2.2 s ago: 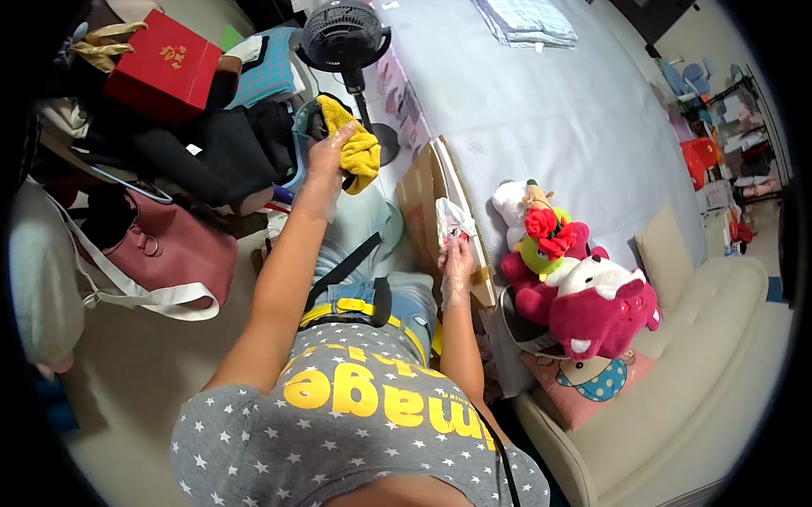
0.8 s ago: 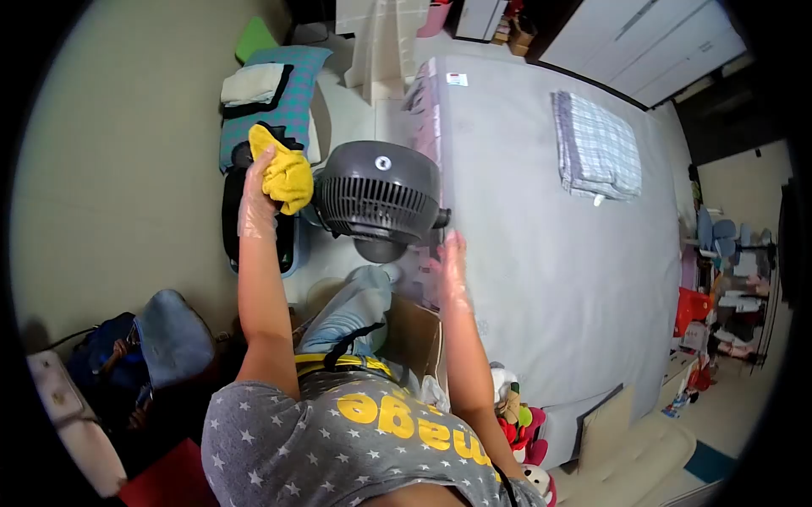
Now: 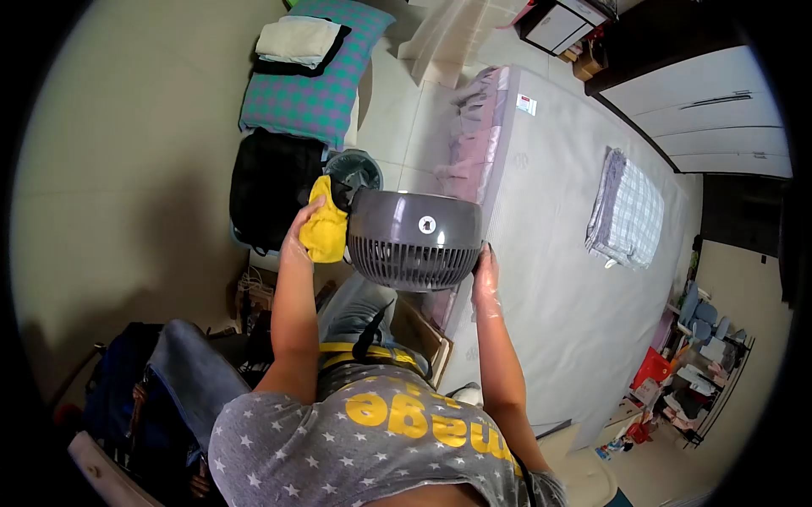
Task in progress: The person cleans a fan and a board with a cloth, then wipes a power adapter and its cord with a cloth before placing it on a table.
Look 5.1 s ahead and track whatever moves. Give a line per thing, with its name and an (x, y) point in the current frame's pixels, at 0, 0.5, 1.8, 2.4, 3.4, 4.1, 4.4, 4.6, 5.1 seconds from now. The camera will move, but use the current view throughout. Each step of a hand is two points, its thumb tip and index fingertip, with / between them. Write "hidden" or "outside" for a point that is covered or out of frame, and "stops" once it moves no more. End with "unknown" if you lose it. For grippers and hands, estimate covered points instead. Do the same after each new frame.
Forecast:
yellow and black cloth: (325, 224) (326, 222) (290, 309) (301, 251) (436, 52) outside (581, 12) outside outside
dark gray pedestal fan: (414, 238) (416, 230) (327, 250) (358, 235) (395, 193) hidden hidden hidden hidden
large white standing board: (450, 35) (450, 35) (450, 35) (450, 35) (450, 35) (450, 35) (450, 35) (450, 35) outside
left hand: (324, 198)/(340, 192) (320, 198)/(335, 203) (264, 301)/(279, 288) (271, 241)/(280, 231) (429, 30)/(425, 37) outside outside outside outside
right hand: (486, 245)/(480, 243) (489, 228)/(481, 230) (392, 186)/(392, 186) (390, 187)/(391, 184) (474, 57)/(463, 61) outside (581, 14)/(584, 12) outside outside

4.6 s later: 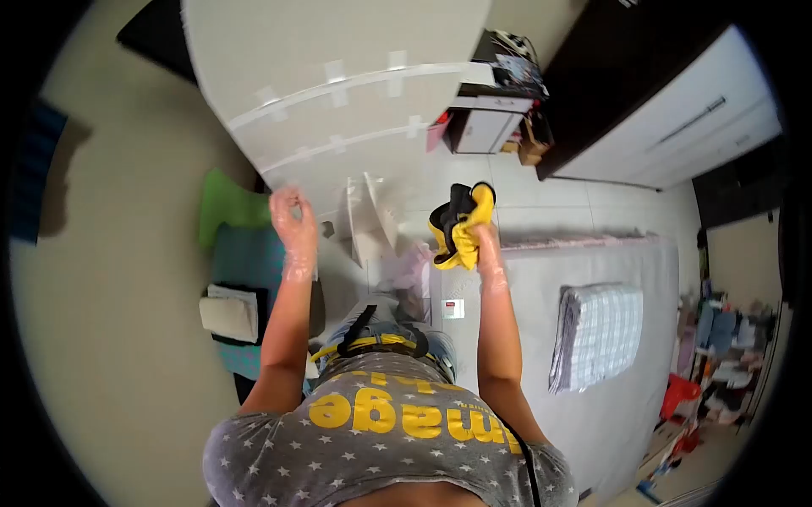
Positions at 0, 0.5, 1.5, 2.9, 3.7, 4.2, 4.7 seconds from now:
yellow and black cloth: (461, 227) (417, 166) (262, 143) (344, 118) (401, 112) (425, 116) (402, 217)
large white standing board: (336, 95) (337, 87) (194, 96) (248, 38) stops
beige tissue roll: hidden hidden hidden (303, 50) (326, 62) (415, 66) (446, 174)
left hand: (304, 199)/(290, 186) (268, 164)/(267, 169) (177, 155)/(174, 154) (318, 102)/(320, 98) (331, 65)/(321, 61) (409, 80)/(406, 70) (442, 192)/(460, 175)
right hand: (473, 222)/(466, 216) (405, 138)/(418, 125) (245, 123)/(264, 109) (342, 95)/(360, 94) (402, 98)/(410, 98) (422, 102)/(440, 98) (417, 209)/(445, 213)

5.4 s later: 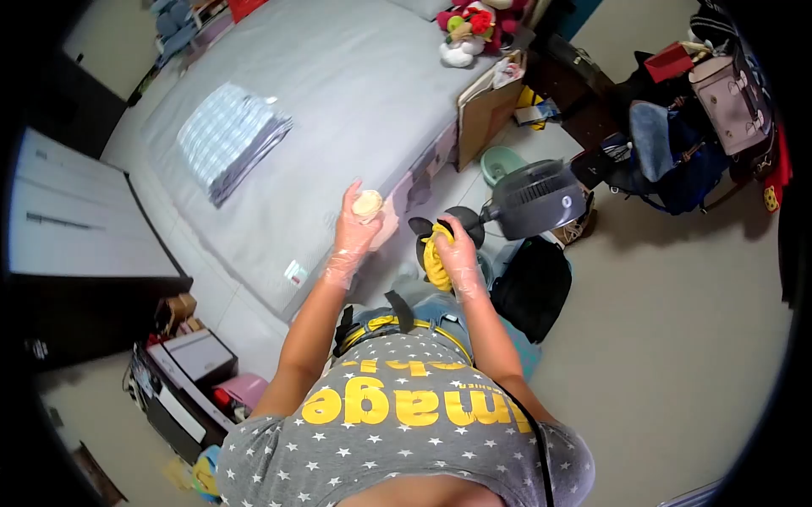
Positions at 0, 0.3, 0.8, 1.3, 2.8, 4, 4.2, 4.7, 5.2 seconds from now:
yellow and black cloth: (435, 253) (476, 189) (513, 146) (527, 156) (611, 93) (636, 111) (633, 112) (641, 100) (633, 96)
beige tissue roll: (368, 207) (459, 119) (528, 38) (485, 20) (590, 12) (630, 39) (628, 39) (637, 54) (643, 48)
left hand: (380, 215)/(364, 192) (446, 143)/(441, 121) (509, 65)/(510, 52) (469, 46)/(470, 34) (580, 27)/(579, 20) (622, 50)/(619, 41) (618, 48)/(611, 37) (628, 60)/(619, 53) (635, 50)/(625, 49)
right hand: (440, 235)/(443, 219) (493, 157)/(502, 145) (541, 116)/(551, 123) (543, 127)/(555, 131) (624, 74)/(630, 81) (652, 101)/(649, 108) (645, 99)/(645, 108) (644, 87)/(647, 89) (635, 56)/(632, 56)

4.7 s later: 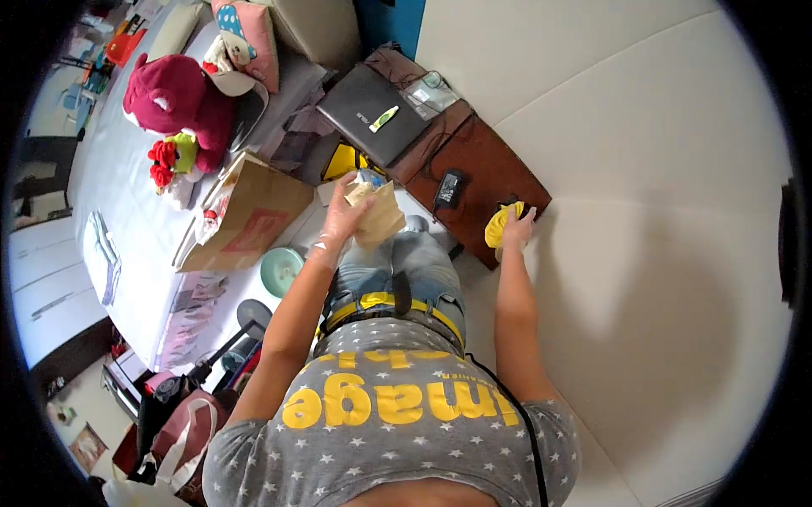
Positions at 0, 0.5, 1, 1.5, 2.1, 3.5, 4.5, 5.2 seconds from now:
yellow and black cloth: (504, 224) (491, 210) stops
beige tissue roll: (372, 208) (385, 196) (381, 204) (345, 217) (289, 201) (257, 116) (246, 107) (246, 107)
beige tissue sheet: hidden hidden hidden (443, 153) (325, 215) (261, 143) (366, 192) (488, 230)
left hand: (373, 201)/(357, 175) (379, 182)/(372, 162) (350, 204)/(379, 178) (328, 219)/(343, 196) (275, 193)/(269, 185) (216, 208)/(220, 208) (342, 181)/(345, 178) (458, 198)/(439, 176)
right hand: (513, 206)/(531, 205) (391, 197)/(395, 185) (434, 160)/(432, 159) (459, 141)/(461, 139) (301, 216)/(305, 185) (243, 129)/(257, 121) (379, 184)/(377, 178) (503, 232)/(500, 231)

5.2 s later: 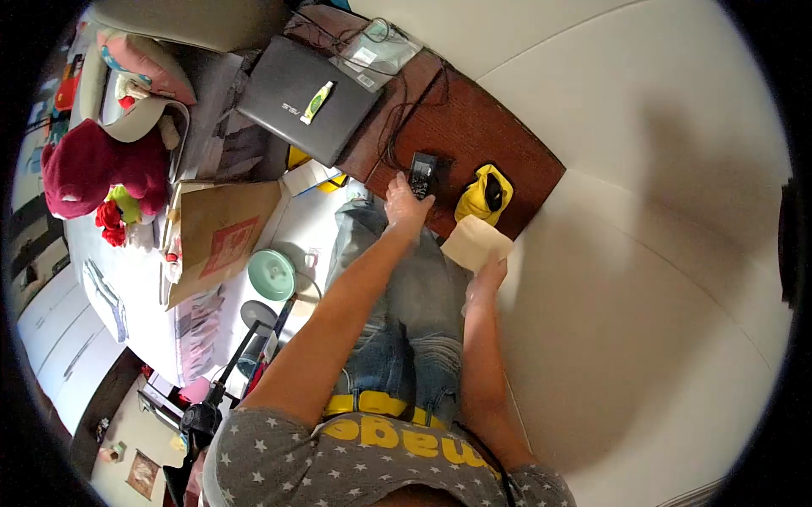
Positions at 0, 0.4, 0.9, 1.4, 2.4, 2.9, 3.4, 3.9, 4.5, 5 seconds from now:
beige tissue sheet: (476, 243) (480, 251) (525, 205) (452, 202) (261, 206) (280, 241) (273, 175) (307, 231) (308, 296) (342, 278)
black power adapter with cord: (422, 175) (417, 171) (377, 185) (285, 213) (308, 176) (323, 155) (344, 248) (300, 179) (320, 173) (332, 192)
left hand: (432, 199)/(400, 173) (430, 185)/(405, 172) (372, 186)/(395, 173) (306, 209)/(275, 193) (228, 211)/(295, 185) (261, 196)/(321, 196) (264, 202)/(334, 198) (238, 203)/(312, 179) (244, 190)/(316, 191) (258, 190)/(326, 197)
right hand: (495, 247)/(493, 242) (499, 255)/(500, 251) (543, 226)/(535, 214) (475, 228)/(474, 200) (261, 288)/(255, 224) (288, 316)/(273, 251) (255, 251)/(273, 166) (277, 303)/(307, 218) (319, 326)/(294, 314) (361, 329)/(349, 302)

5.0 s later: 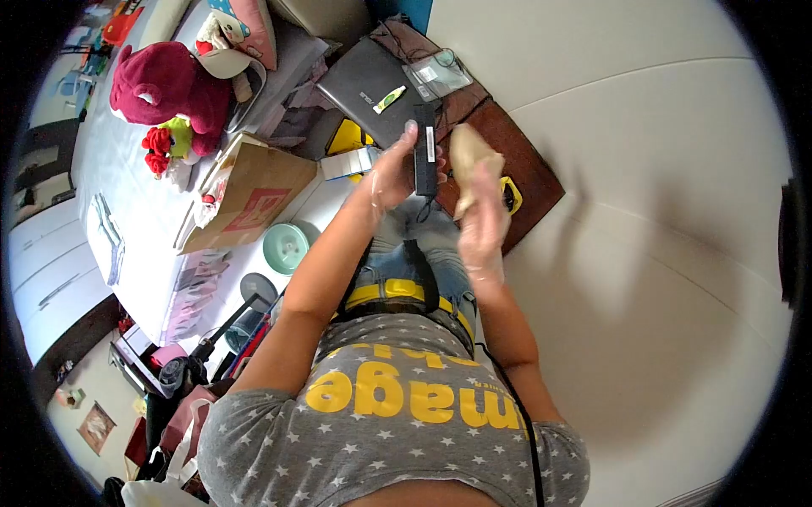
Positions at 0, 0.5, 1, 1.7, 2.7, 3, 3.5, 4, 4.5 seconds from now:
beige tissue sheet: (473, 162) (439, 132) (431, 168) (428, 148) (492, 193) (440, 199) (484, 141) (447, 190) (470, 144)
black power adapter with cord: (425, 150) (432, 136) (437, 125) hidden (421, 158) (435, 133) (445, 134) (455, 135) (447, 213)
left hand: (407, 123)/(439, 142) (416, 136)/(439, 132) (414, 135)/(437, 136) (405, 139)/(434, 136) (415, 146)/(443, 140) (404, 131)/(459, 157) (462, 152)/(477, 161) (432, 127)/(480, 165) (459, 158)/(474, 164)
right hand: (470, 197)/(476, 173) (411, 186)/(437, 131) (400, 237)/(429, 176) (412, 196)/(434, 146) (476, 227)/(491, 193) (426, 237)/(430, 195) (449, 160)/(484, 111) (406, 231)/(438, 174) (440, 167)/(479, 116)

